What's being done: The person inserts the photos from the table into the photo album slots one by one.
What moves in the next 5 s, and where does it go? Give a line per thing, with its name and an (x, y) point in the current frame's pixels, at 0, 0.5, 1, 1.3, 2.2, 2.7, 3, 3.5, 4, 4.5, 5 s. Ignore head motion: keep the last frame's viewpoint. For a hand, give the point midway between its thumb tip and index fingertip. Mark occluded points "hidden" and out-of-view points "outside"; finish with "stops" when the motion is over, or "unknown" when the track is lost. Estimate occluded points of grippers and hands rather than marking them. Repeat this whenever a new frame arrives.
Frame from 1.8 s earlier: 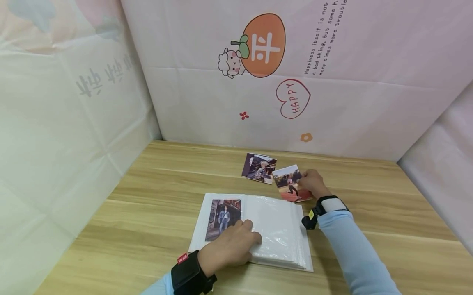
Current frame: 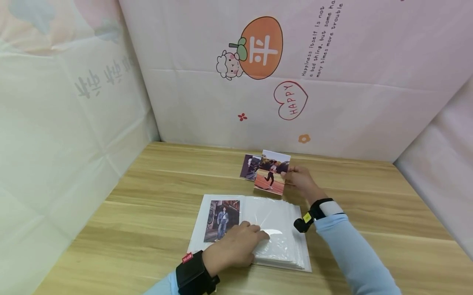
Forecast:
photo of a runner on a red track: (272, 172) (266, 177) (270, 179) (270, 182) (267, 186) (267, 189) (267, 192) (267, 197) (266, 203) (265, 208) (263, 217)
right hand: (288, 174) (282, 179) (285, 180) (285, 182) (283, 175) (283, 179) (282, 181) (280, 184) (280, 187) (279, 191) (275, 198)

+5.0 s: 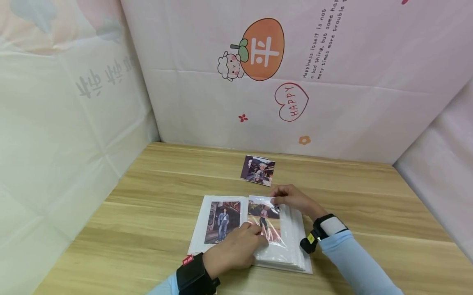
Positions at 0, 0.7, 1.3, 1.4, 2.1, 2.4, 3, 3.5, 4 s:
left hand: (264, 253) (265, 254) (264, 253) (265, 254) (269, 255) (269, 255) (269, 253) (271, 252) (283, 256)
right hand: (276, 199) (276, 204) (276, 206) (276, 205) (289, 218) (293, 231) (293, 233) stops

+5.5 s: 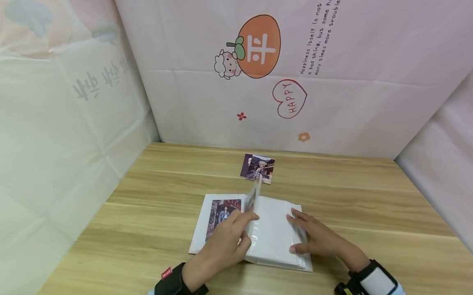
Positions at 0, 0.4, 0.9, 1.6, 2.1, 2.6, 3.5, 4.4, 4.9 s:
photo of a person in a silver headdress: (260, 169) (260, 169) (260, 169) (260, 169) (260, 169) (260, 169) (260, 170) (269, 178) (270, 178)
dark purple silhouette photo: (245, 166) (245, 166) (245, 166) (245, 166) (245, 166) (245, 166) (245, 166) (252, 178) (253, 180)
left hand: (256, 226) (237, 228) (222, 231) (213, 239) stops

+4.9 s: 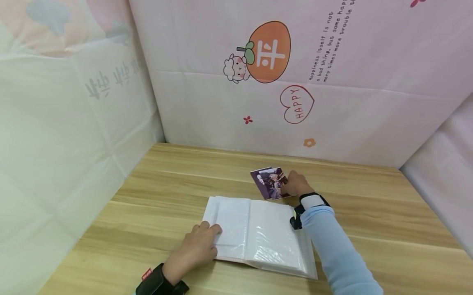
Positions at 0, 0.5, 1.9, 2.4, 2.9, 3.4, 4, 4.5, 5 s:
photo of a person in a silver headdress: (276, 183) (277, 185) (284, 174) (265, 168) (247, 171) (242, 174) (240, 177) (237, 182) (237, 182)
dark purple silhouette photo: (261, 184) (261, 186) (279, 181) stops
left hand: (221, 241) (222, 241) (226, 241) (230, 242) (234, 239) (233, 242) stops
right hand: (289, 186) (292, 189) (300, 181) (277, 177) (260, 179) (253, 182) (254, 181) (249, 186) (253, 173)

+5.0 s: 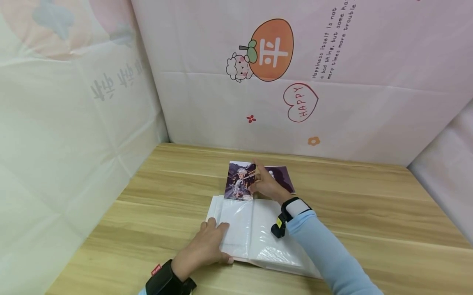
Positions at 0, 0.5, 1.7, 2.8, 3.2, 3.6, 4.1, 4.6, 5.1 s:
photo of a person in a silver headdress: (240, 181) (239, 187) (235, 203) (234, 226) stops
left hand: (235, 244) (235, 244) (234, 242) (236, 246) (236, 246) (236, 246) (237, 247) (237, 246) (262, 257)
right hand: (257, 173) (257, 177) (252, 189) (250, 203) (253, 197) (272, 204) (291, 224) stops

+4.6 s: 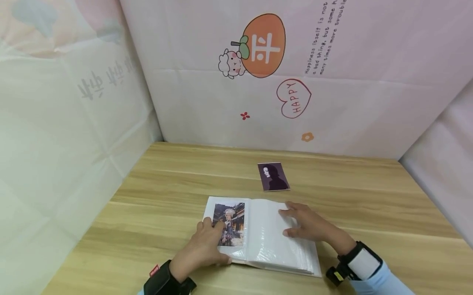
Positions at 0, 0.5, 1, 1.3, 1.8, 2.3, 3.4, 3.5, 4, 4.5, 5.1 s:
dark purple silhouette photo: (273, 177) (273, 177) (273, 177) (273, 177) (273, 177) (273, 177) (292, 188) (293, 188) (298, 187) (299, 188) (300, 183)
left hand: (232, 243) (257, 254) (264, 258) (264, 259) (265, 260) (267, 261) (264, 259) (264, 259) (263, 259) (267, 257) (269, 258)
right hand: (287, 222) (289, 222) (289, 222) (289, 222) (289, 196) (285, 184) (301, 189) (302, 190) (308, 190) (309, 189) (314, 182)

